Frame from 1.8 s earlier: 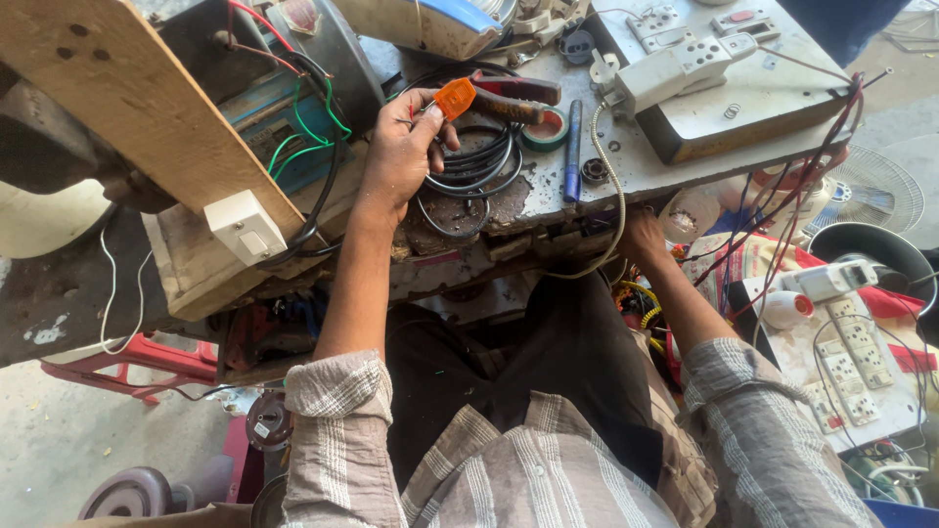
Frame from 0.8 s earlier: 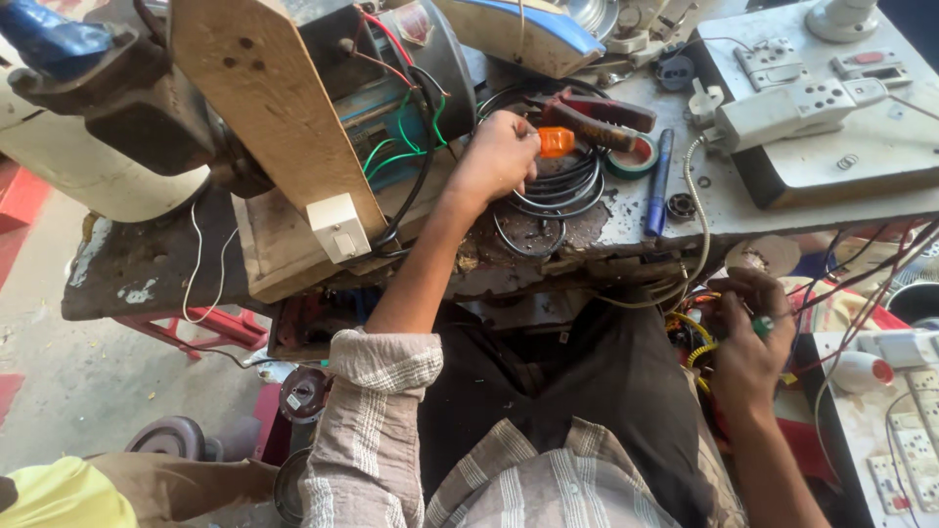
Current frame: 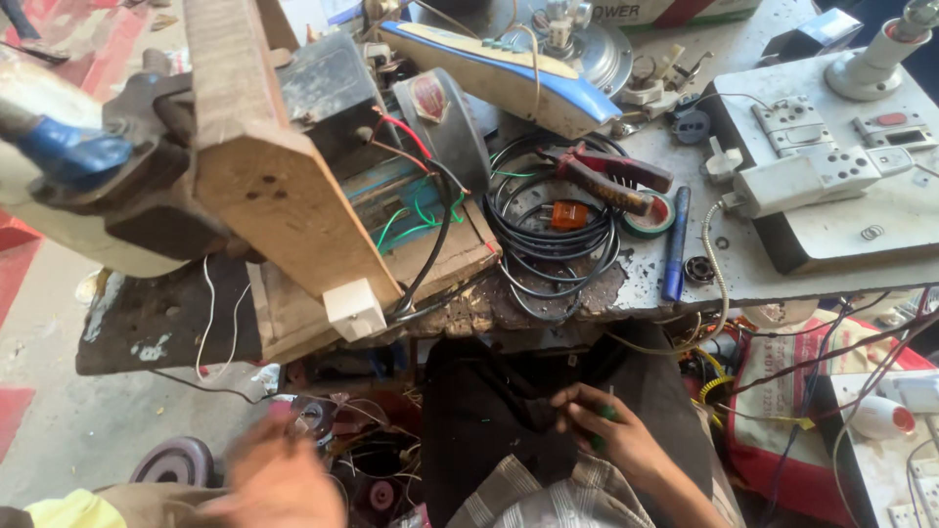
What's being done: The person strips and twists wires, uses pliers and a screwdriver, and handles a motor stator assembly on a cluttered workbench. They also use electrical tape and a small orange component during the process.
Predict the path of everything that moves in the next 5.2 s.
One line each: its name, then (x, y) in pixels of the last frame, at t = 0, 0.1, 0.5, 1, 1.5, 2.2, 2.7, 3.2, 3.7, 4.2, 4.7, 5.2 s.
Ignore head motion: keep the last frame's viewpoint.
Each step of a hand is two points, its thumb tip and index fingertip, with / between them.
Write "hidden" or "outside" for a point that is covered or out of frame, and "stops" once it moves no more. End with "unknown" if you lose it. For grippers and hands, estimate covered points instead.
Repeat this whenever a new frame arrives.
green-handled screwdriver: (605, 418) (592, 401) (588, 389) (585, 395) (534, 409) hidden hidden (783, 371) (769, 360) (767, 356) (758, 344) (747, 338)
round copper-wound fan stator with shaft: hidden hidden hidden hidden hidden (476, 431) (678, 383) (715, 373) (705, 363) (705, 357) (699, 347) (686, 337)
small square motor stator: hidden hidden hidden hidden hidden (461, 474) (621, 398) (653, 395) (651, 383) (655, 372) (650, 355) (633, 345)
left hand: (255, 492)/(312, 406) (299, 461)/(345, 408) (374, 439)/(411, 412) (396, 442)/(429, 418) (401, 435)/(433, 413) (444, 419)/(479, 402) (594, 414)/(618, 351) (686, 450)/(632, 350) (691, 447)/(619, 348) (688, 432)/(623, 342) (680, 404)/(620, 329) (658, 390)/(606, 326)
right hand: (570, 408)/(555, 408) (563, 389)/(549, 386) (566, 379)/(551, 373) (562, 383)/(549, 376) (513, 410)/(498, 396) (493, 489)/(464, 448) (786, 346)/(714, 350) (848, 325)/(759, 348) (833, 320)/(751, 333) (832, 315)/(749, 329) (816, 300)/(741, 311) (795, 284)/(720, 295)

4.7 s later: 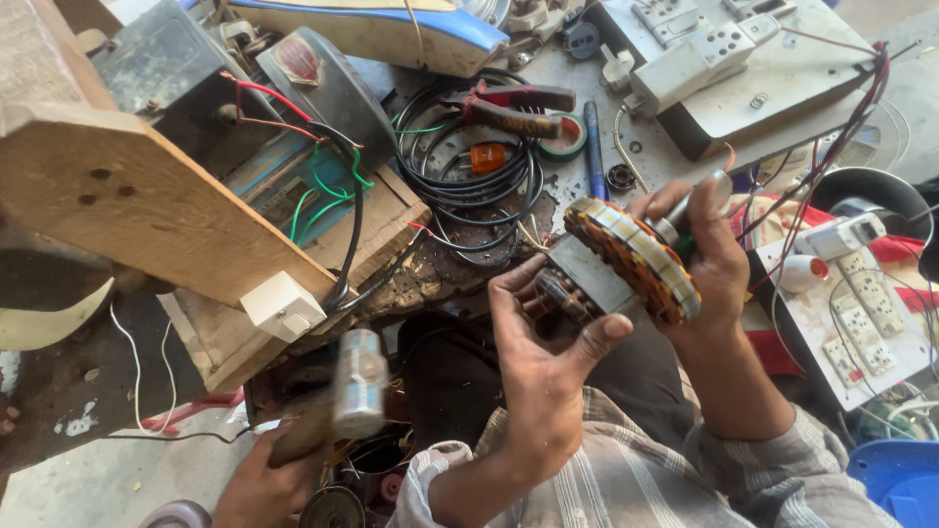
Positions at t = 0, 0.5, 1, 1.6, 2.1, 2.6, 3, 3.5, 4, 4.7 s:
green-handled screwdriver: (685, 242) (675, 239) (681, 240) (678, 241) (718, 237) (739, 247) (718, 249) (687, 262) (678, 258) (674, 260)
round copper-wound fan stator with shaft: (634, 261) (620, 255) (618, 256) (610, 256) (650, 250) (668, 259) (648, 263) (609, 278) stops
small square motor stator: (585, 282) (568, 277) (558, 274) (563, 284) (548, 288) (546, 292) (550, 298) (544, 297) (550, 302) (561, 303)
left hand: (621, 320)/(554, 265) (600, 313)/(540, 266) (576, 312)/(538, 266) (558, 307)/(529, 258) (507, 323)/(509, 247) (472, 309)/(523, 264) (503, 331)/(508, 266) (553, 348)/(503, 271) (578, 355)/(503, 278) (604, 356)/(513, 288)
right hand: (725, 184)/(663, 215) (704, 175)/(641, 205) (708, 176)/(647, 205) (709, 175)/(644, 207) (779, 171)/(694, 212) (799, 192)/(718, 231) (781, 195)/(698, 238) (738, 208)/(659, 242) (727, 205)/(650, 242) (724, 204)/(650, 243)

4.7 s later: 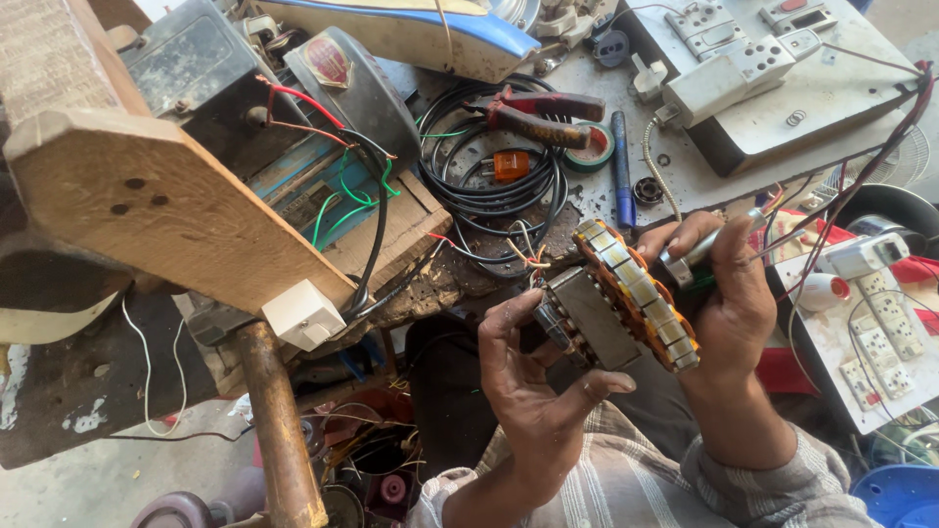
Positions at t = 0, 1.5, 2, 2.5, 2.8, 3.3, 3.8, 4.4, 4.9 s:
round copper-wound fan stator with shaft: (637, 295) (715, 281) (727, 261) (707, 216) (693, 212) (699, 216) (745, 266) (713, 267) (700, 272)
small square motor stator: (588, 318) (731, 334) (785, 270) (707, 183) (696, 175) (698, 197) (757, 318) (706, 307) (669, 302)
left hand: (632, 375)/(539, 300) (762, 410)/(763, 363) (734, 380)/(729, 259) (723, 319)/(627, 157) (725, 313)/(612, 157) (726, 332)/(616, 188) (751, 371)/(716, 300) (732, 358)/(660, 247) (692, 345)/(644, 241)
right hand: (761, 225)/(681, 260) (768, 231)/(739, 260) (810, 235)/(765, 212) (735, 238)/(699, 191) (722, 229)/(686, 183) (749, 231)/(695, 184) (800, 278)/(756, 221) (762, 262)/(719, 213) (755, 271)/(705, 223)

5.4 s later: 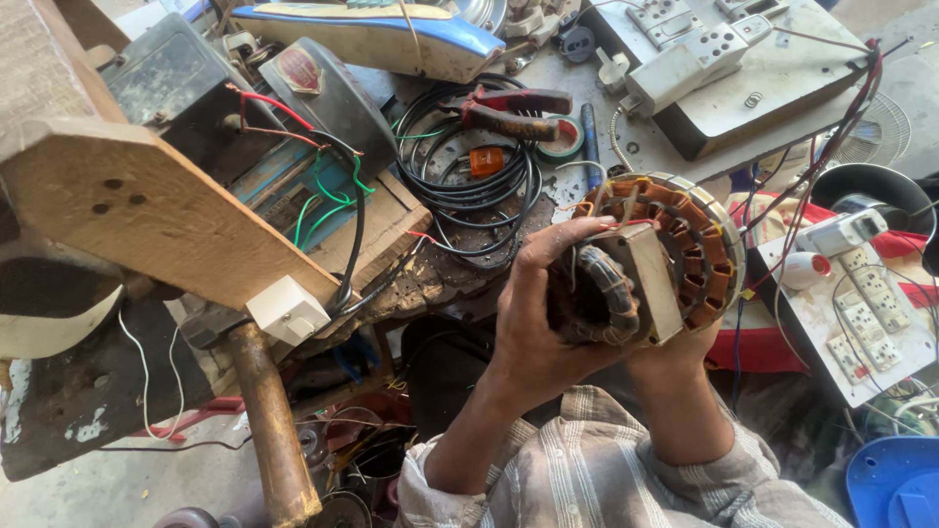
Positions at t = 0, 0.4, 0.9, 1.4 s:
round copper-wound fan stator with shaft: (663, 254) (680, 250) (715, 238) (704, 239)
small square motor stator: (616, 289) (495, 348) (355, 456) hidden
left hand: (654, 334)/(578, 232) (537, 414)/(473, 289) (343, 445)/(340, 437) (284, 409)/(242, 411)
right hand: (717, 250)/(665, 201) (757, 234)/(688, 194) (802, 250)/(722, 203) (789, 246)/(715, 211)

